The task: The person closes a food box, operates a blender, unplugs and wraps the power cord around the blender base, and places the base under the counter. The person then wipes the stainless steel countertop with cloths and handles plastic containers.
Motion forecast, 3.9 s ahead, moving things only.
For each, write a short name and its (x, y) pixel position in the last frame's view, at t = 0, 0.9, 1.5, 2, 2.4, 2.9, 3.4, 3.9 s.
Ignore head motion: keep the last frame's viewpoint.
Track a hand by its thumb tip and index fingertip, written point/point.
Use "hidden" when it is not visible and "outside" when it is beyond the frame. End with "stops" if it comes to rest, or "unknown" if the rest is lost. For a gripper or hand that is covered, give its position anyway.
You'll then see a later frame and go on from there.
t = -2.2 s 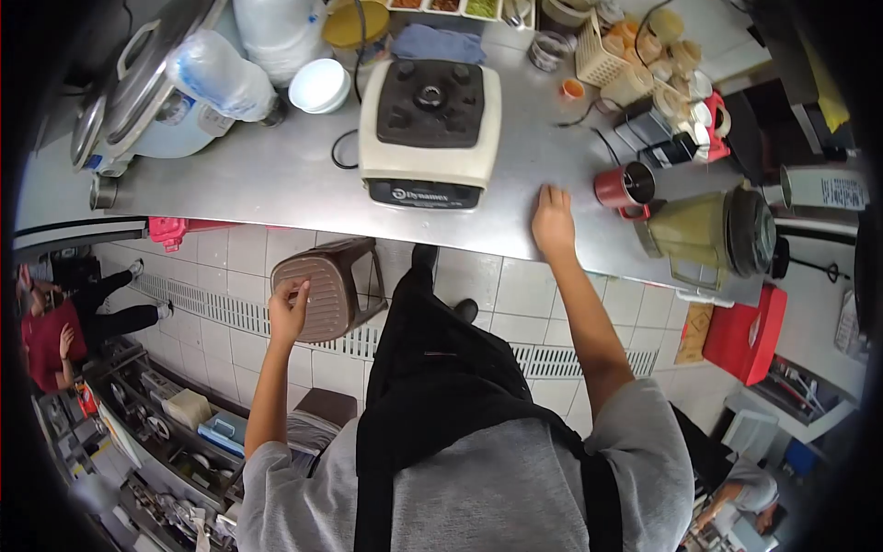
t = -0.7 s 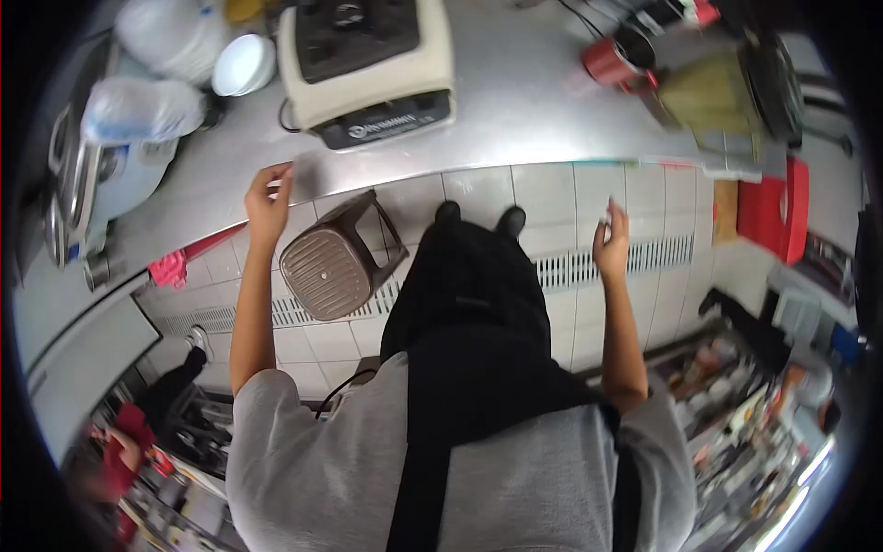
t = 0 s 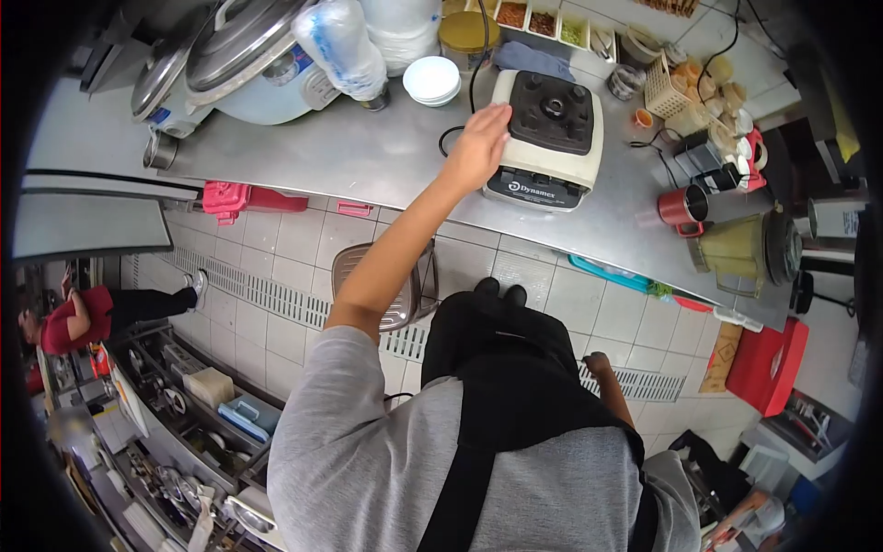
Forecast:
black power cord: (472, 86) (472, 86) (472, 86) (472, 86) (472, 86) (482, 12) (455, 21) (377, 113)
left hand: (502, 133)/(509, 114) (449, 165)/(448, 158) (437, 231)/(421, 207) (421, 272)/(414, 261) (437, 177)/(433, 158) outside outside (390, 147)/(375, 154)
right hand: (580, 361)/(587, 353) (608, 336)/(607, 335) (608, 323)/(606, 323) (563, 321)/(567, 329) (606, 181)/(618, 154) (621, 165)/(618, 178) (620, 197)/(612, 211) (606, 163)/(588, 179)

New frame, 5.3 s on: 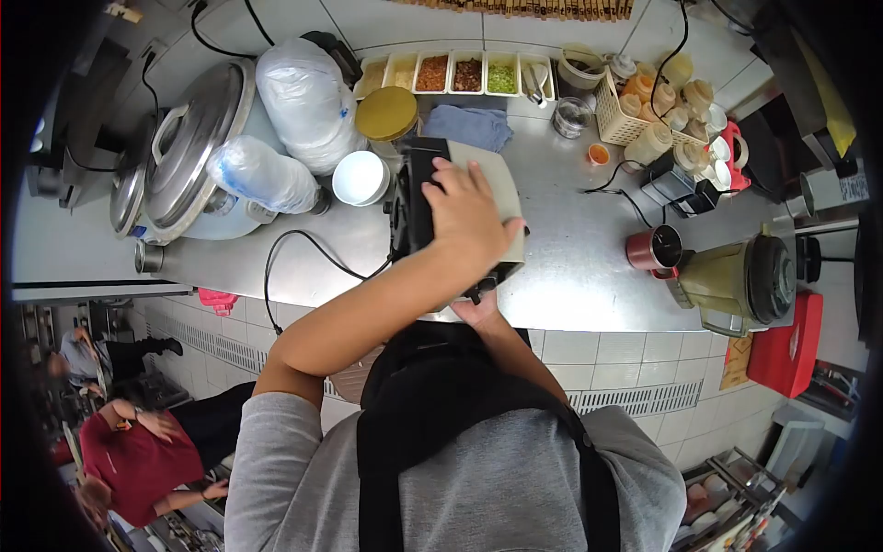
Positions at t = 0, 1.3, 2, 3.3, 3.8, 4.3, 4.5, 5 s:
cream and black blender base: (458, 214) (507, 243) (507, 243) (507, 243) (505, 246) (516, 237) (509, 243) (510, 244)
black power cord: (304, 235) (304, 235) (476, 288) (551, 286) (443, 188) (466, 240) (451, 247) (465, 266)
left hand: (514, 220)/(469, 165) (448, 293)/(421, 245) (476, 339)/(477, 314) (550, 262)/(552, 235) (421, 185)/(416, 183) (431, 264)/(426, 257) (428, 257)/(419, 252) (463, 300)/(463, 293)
right hand: (486, 254)/(458, 247) (580, 248)/(582, 233) (551, 210)/(571, 219) (565, 184)/(568, 207) (519, 206)/(527, 190) (503, 174)/(509, 172) (470, 214)/(480, 196) (466, 224)/(477, 202)

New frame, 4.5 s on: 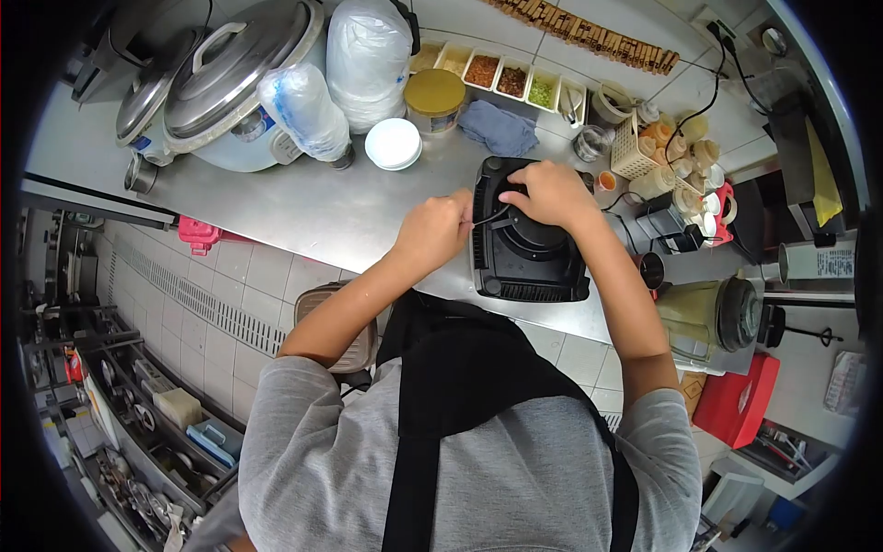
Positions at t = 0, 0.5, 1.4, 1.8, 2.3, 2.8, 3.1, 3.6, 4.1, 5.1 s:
black power cord: (487, 219) (498, 237) (505, 283) (562, 323) (632, 278) (590, 300) (560, 261) (510, 203) (502, 238) (591, 256)
left hand: (466, 222)/(461, 215) (489, 267)/(492, 260) (520, 259)/(515, 246) (523, 258)/(515, 245) (555, 268)/(549, 253) (551, 205)/(549, 192) (520, 177)/(523, 165) (516, 184)/(515, 164) (501, 201)/(513, 162) (501, 209)/(516, 163)
right hand: (513, 194)/(521, 182) (503, 203)/(516, 187) (457, 318)/(446, 308) (571, 358)/(579, 370) (658, 293)/(659, 305) (601, 200)/(605, 209) (556, 157)/(562, 160) (475, 222)/(489, 199) (504, 278)/(500, 253) (632, 251)/(636, 258)

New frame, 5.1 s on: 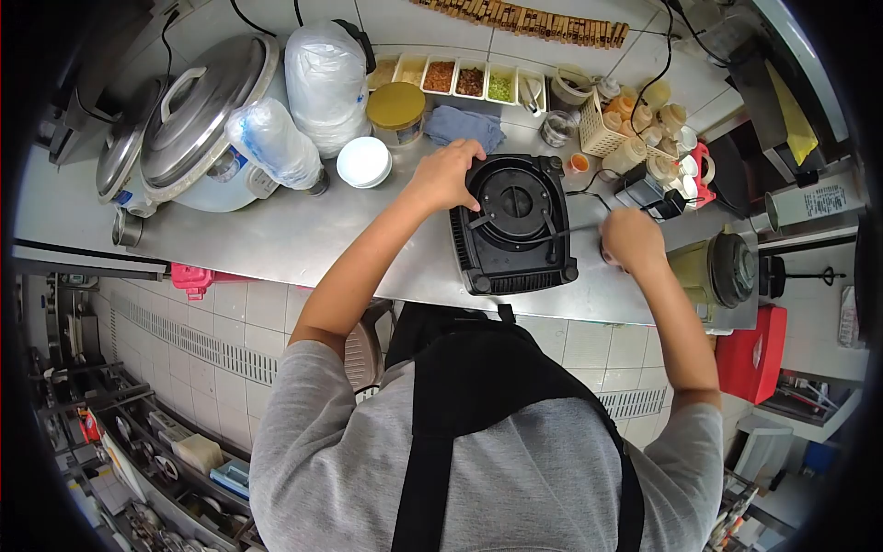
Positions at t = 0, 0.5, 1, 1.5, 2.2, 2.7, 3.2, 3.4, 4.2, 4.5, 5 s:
cream and black blender base: (513, 222) (510, 223) (513, 227) (521, 225) (485, 222) (467, 223) (499, 239) (474, 232) (436, 221) (501, 274) (620, 487)
black power cord: (559, 235) (528, 179) (537, 158) (561, 169) (512, 113) stops
left hand: (474, 207)/(480, 160) (473, 206)/(477, 156) (528, 234)/(538, 220) (504, 199)/(499, 178) (545, 229)/(516, 166) (471, 225)/(449, 161) (477, 233)/(447, 180) (441, 202)/(423, 171) (401, 169)/(435, 179) (520, 219)/(541, 242) (653, 432)/(644, 446)
right hand: (610, 225)/(615, 231) (552, 173)/(525, 137) (532, 164)/(519, 129) (535, 141)/(530, 123) (547, 248)/(520, 255) (522, 236)/(495, 227) (547, 255)/(557, 257) (511, 253)/(532, 253) (454, 263)/(492, 238) (499, 337)/(557, 308) (598, 522)/(613, 521)

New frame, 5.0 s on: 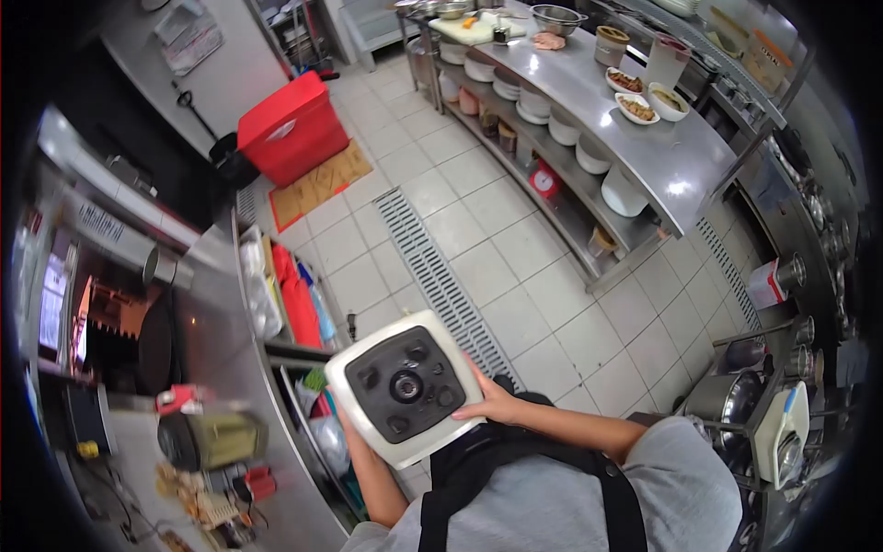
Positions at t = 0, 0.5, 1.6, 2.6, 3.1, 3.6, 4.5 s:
cream and black blender base: (406, 388) (513, 224) (570, 219) (564, 202) hidden hidden hidden
left hand: (330, 387)/(356, 368) (469, 211)/(490, 218) (564, 194)/(567, 198) (514, 209)/(507, 219) (444, 347)/(453, 358) (378, 375)/(378, 379) outside
right hand: (453, 417)/(458, 348) (532, 235)/(544, 221) (583, 217)/(581, 219) (556, 229)/(559, 239) (458, 230)/(451, 228) (374, 367)/(368, 367) outside

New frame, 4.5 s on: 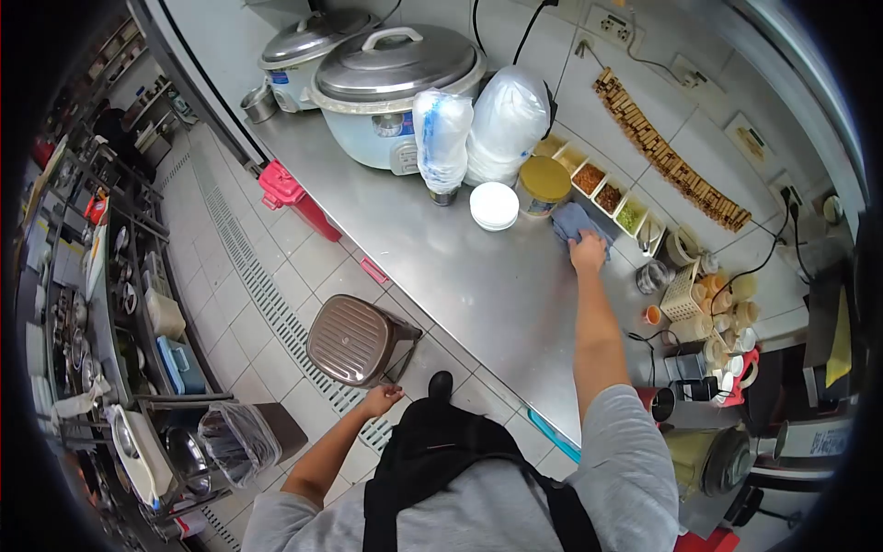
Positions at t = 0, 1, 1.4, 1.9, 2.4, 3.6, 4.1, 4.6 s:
blue cloth: (577, 228) (466, 353) (544, 257) (526, 247) (541, 307) (538, 273) (541, 324) (572, 229)
blue cloth: hidden (584, 230) (584, 230) (584, 230) (584, 230) (584, 230) (588, 233) (490, 281)
stack of white plastic bowls: (494, 206) (494, 206) (494, 206) (494, 206) (488, 206) (472, 206) (485, 196) (485, 196)
left hand: (405, 393)/(401, 392) (427, 375)/(426, 376) (389, 387)/(389, 389) (378, 375)/(371, 366) (481, 206)/(478, 211) (461, 213)/(459, 220) (575, 237)/(580, 229) (482, 270)/(481, 270)
right hand: (574, 238)/(585, 230) (468, 358)/(455, 349) (539, 246)/(539, 236) (519, 240)/(522, 232) (549, 300)/(552, 290) (550, 276)/(545, 261) (554, 325)/(556, 309) (573, 232)/(573, 221)

